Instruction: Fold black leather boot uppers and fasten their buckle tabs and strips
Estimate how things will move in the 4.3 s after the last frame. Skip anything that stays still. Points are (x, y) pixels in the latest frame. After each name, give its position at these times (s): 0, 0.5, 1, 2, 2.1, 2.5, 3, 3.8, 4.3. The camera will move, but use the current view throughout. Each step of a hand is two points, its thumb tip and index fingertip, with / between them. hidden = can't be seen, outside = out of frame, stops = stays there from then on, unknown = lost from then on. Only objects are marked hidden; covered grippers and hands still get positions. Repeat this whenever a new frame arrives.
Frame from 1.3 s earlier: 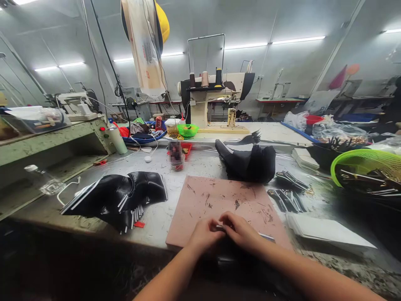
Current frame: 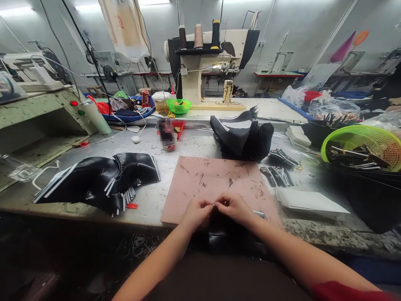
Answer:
black leather boot shaft panel: (233, 232) (234, 232) (235, 224) (236, 227) (238, 229) (238, 232) stops
black tab with gold buckle: hidden hidden hidden (270, 174) (265, 171) (267, 167) (235, 206) (244, 210) (249, 208)
left hand: (213, 205)/(215, 209) (214, 208)/(215, 211) (208, 206)/(208, 207) (210, 200)/(211, 204) (218, 203)/(220, 206) (226, 209)/(226, 209) (240, 208)/(238, 208) (246, 210)/(241, 211) (244, 211)/(242, 211)
right hand: (217, 203)/(215, 207) (219, 205)/(217, 208) (265, 198)/(266, 203) (269, 170)/(270, 169) (267, 172)/(269, 170) (267, 171)/(264, 171) (239, 202)/(237, 204) (245, 203)/(244, 207) (262, 200)/(263, 205)

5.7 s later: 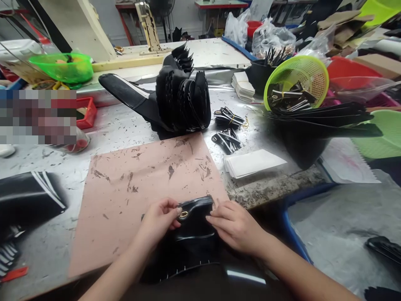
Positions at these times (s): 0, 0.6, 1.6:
left hand: (184, 209)/(179, 210) (186, 208)/(181, 210) (178, 215)/(186, 211)
right hand: (215, 223)/(206, 220) (217, 221)/(208, 220) (208, 219)/(194, 206)

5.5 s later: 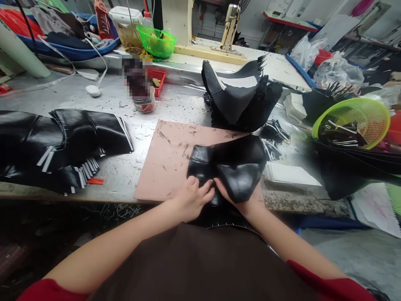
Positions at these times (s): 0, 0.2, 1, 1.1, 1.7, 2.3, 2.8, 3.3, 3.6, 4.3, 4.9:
black leather boot shaft panel: (216, 211) (221, 207) (225, 206) (226, 204) (227, 205) (228, 202) (224, 204) (219, 200) (215, 201) (217, 152) (220, 166)
black tab with gold buckle: hidden hidden (230, 189) (231, 189) (237, 187) (239, 185) (233, 186) (227, 186) hidden hidden hidden
curved black leather boot vamp: (229, 165) (226, 164) (227, 161) (227, 159) (228, 160) (227, 158) (229, 159) (229, 160) (238, 159) (231, 203) (225, 208)
white reinforcement strip: hidden hidden hidden hidden hidden hidden hidden hidden hidden (277, 171) (265, 146)
left hand: (203, 200)/(213, 189) (207, 199)/(214, 191) (217, 196)/(224, 192) (219, 194)/(224, 191) (226, 193)/(230, 193) (225, 192)/(230, 191) (220, 191)/(228, 189) (193, 183)/(198, 179) (216, 154)/(216, 140) (216, 215)/(215, 205) (233, 169)/(230, 158)
right hand: (211, 183)/(215, 175) (227, 181)/(229, 174) (236, 176)/(235, 172) (239, 174)/(237, 171) (243, 180)/(241, 172) (246, 180)/(247, 173) (243, 192)/(235, 181) (235, 192)/(227, 179) (231, 190)/(218, 179) (286, 170)/(279, 168) (274, 148)/(268, 146)

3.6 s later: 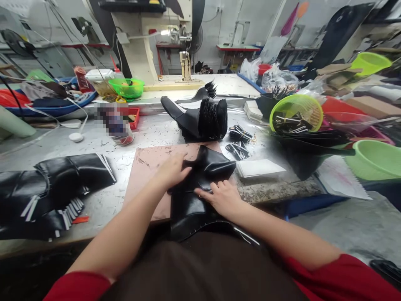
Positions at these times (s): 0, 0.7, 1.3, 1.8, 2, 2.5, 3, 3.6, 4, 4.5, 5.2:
black leather boot shaft panel: (195, 212) (181, 168) (186, 179) (186, 170) (185, 167) (185, 167) (185, 167) (186, 168) (183, 168) stops
curved black leather boot vamp: (207, 169) (199, 209) (197, 216) (201, 219) (200, 215) (203, 213) (205, 212) (207, 214) (203, 213) (203, 215) (201, 218)
white reinforcement strip: hidden (249, 170) (222, 153) (194, 189) (194, 186) (195, 187) (196, 188) (197, 190) (197, 192) (196, 195) (193, 191)
left hand: (187, 169)/(186, 158) (187, 223)/(188, 215) (195, 180)/(195, 171) (183, 189)/(175, 194) (180, 185)/(175, 189) (178, 186)/(172, 190) (178, 187)/(173, 191) (176, 198)/(191, 194) (162, 202)/(176, 198) (163, 204)/(174, 201) (156, 198)/(165, 199)
right hand: (207, 198)/(195, 190) (253, 168)/(249, 168) (226, 154)/(222, 153) (209, 193)/(204, 182) (207, 182)/(205, 174) (211, 190)/(213, 181) (214, 190)/(219, 181) (218, 193)/(202, 193) (189, 183)/(181, 187) (179, 190)/(176, 192) (223, 180)/(227, 184)

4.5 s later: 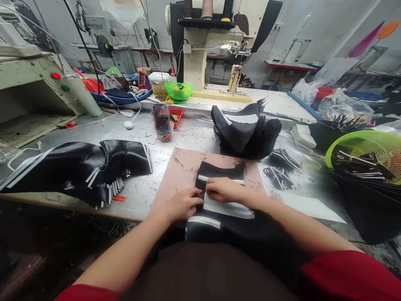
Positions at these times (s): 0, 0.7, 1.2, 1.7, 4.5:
left hand: (193, 205)/(204, 206) (189, 198)/(197, 202) (222, 216)/(226, 206) (217, 211)/(222, 205) outside/(243, 274)
right hand: (212, 197)/(209, 198) (266, 203)/(268, 208) (234, 191)/(243, 183) (227, 207)/(235, 199) unknown

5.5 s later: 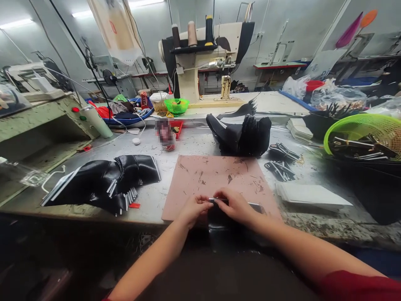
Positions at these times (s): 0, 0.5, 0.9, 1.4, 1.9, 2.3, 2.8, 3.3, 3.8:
black leather boot shaft panel: (233, 221) (232, 229) (233, 230) (235, 220) (231, 215) (234, 219) (239, 226) stops
black tab with gold buckle: hidden hidden hidden hidden (278, 166) (266, 158) (240, 200) (239, 202) (250, 204)
left hand: (216, 204)/(210, 200) (212, 204)/(215, 207) (212, 206)/(217, 210) (207, 203)/(206, 206) (202, 198)/(202, 203) (207, 192)/(208, 195) (240, 199)/(238, 200) (237, 201)/(241, 205) (239, 204)/(238, 203)
right hand: (217, 200)/(213, 199) (214, 201)/(213, 203) (217, 203)/(215, 206) (266, 195)/(268, 200) (279, 175)/(280, 178) (267, 162)/(263, 161) (241, 192)/(239, 195) (243, 196)/(239, 200) (269, 195)/(267, 198)

